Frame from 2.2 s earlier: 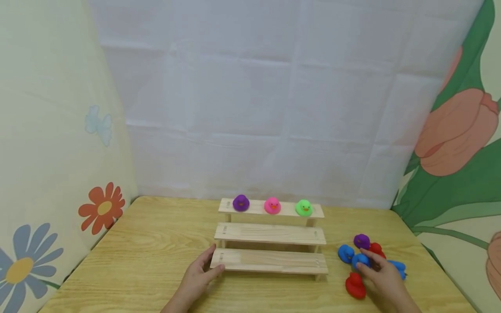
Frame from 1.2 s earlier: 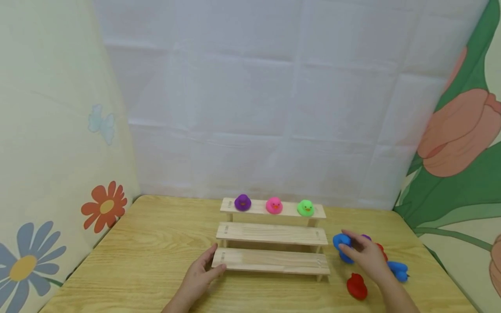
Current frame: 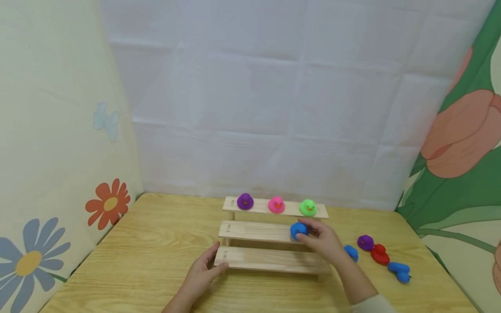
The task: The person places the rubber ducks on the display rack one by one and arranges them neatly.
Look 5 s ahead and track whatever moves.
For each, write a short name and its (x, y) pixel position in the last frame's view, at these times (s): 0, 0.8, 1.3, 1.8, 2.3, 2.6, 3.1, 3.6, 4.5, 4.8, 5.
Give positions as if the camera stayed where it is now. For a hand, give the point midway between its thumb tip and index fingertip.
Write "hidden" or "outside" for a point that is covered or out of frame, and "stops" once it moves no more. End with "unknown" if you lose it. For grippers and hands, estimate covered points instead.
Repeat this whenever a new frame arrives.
blue rubber duck: (298, 231) (268, 230) (256, 229) (246, 228) stops
right hand: (281, 225) (249, 225) (236, 223) (226, 223) (224, 222) (224, 221) (234, 223) (252, 225) (299, 231) (310, 240) (318, 246)

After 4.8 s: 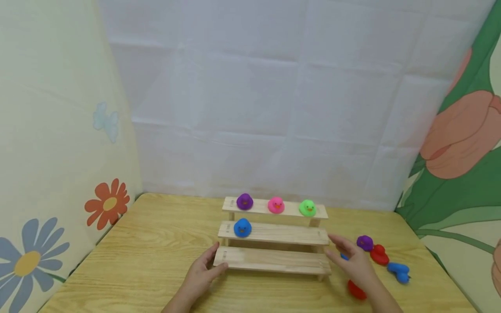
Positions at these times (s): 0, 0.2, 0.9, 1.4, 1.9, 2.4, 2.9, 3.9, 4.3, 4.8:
red rubber duck: (356, 290) (356, 290) (356, 290) (358, 288) (359, 285) (360, 278) (365, 279) (371, 276) (368, 274) (366, 274)
right hand: (310, 240) (317, 246) (333, 262) (334, 271) (334, 272) (338, 267) (335, 267) (346, 268) (344, 266) (343, 266)

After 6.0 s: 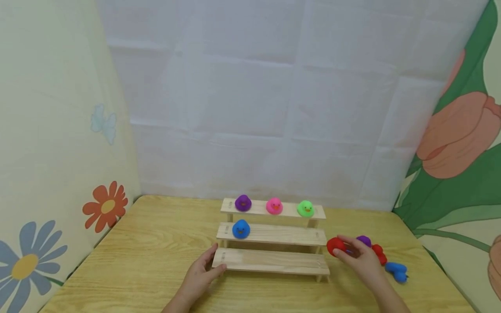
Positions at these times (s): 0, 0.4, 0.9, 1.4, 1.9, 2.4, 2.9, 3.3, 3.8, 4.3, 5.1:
red rubber duck: (337, 247) (318, 238) (300, 233) (285, 232) (277, 231) stops
right hand: (317, 240) (302, 233) (282, 229) (268, 227) (258, 227) (256, 227) (258, 226) (273, 229) (290, 232) (316, 233) (328, 247)

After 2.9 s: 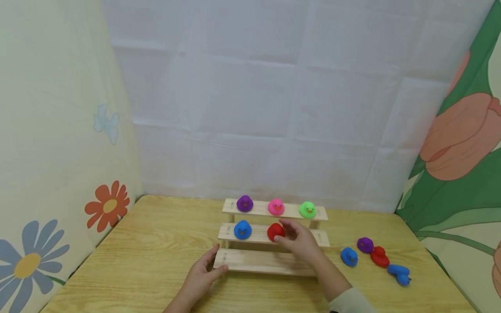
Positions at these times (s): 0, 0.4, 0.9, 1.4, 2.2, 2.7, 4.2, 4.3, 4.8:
blue rubber duck: (349, 256) (349, 256) (349, 256) (349, 256) (348, 255) (349, 257) (346, 253) (346, 251) (343, 244)
right hand: (260, 227) (274, 230) (291, 233) (318, 235) (330, 248) (330, 252) (328, 246) (327, 245) (324, 238)

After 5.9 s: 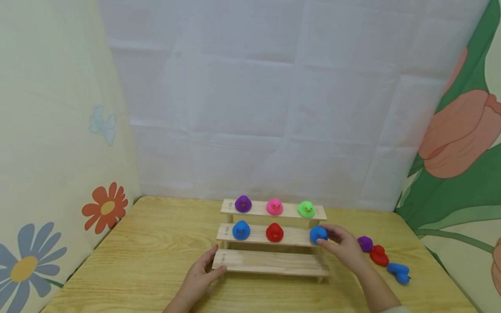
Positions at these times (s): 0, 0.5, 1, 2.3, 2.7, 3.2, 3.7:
blue rubber duck: (319, 236) (308, 234) stops
right hand: (301, 230) (291, 230) (288, 230) (296, 230) (308, 235) (322, 238) (339, 245)

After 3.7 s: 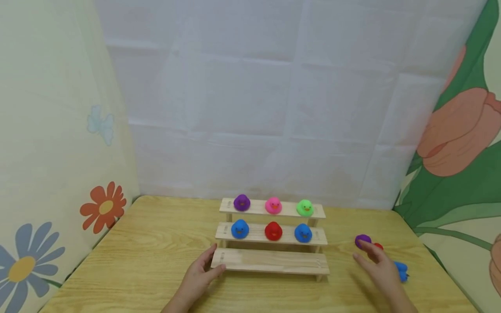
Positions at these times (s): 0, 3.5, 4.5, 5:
blue rubber duck: (401, 270) (413, 271) (389, 258) (366, 256)
right hand: (338, 244) (392, 262) (371, 250) (348, 248)

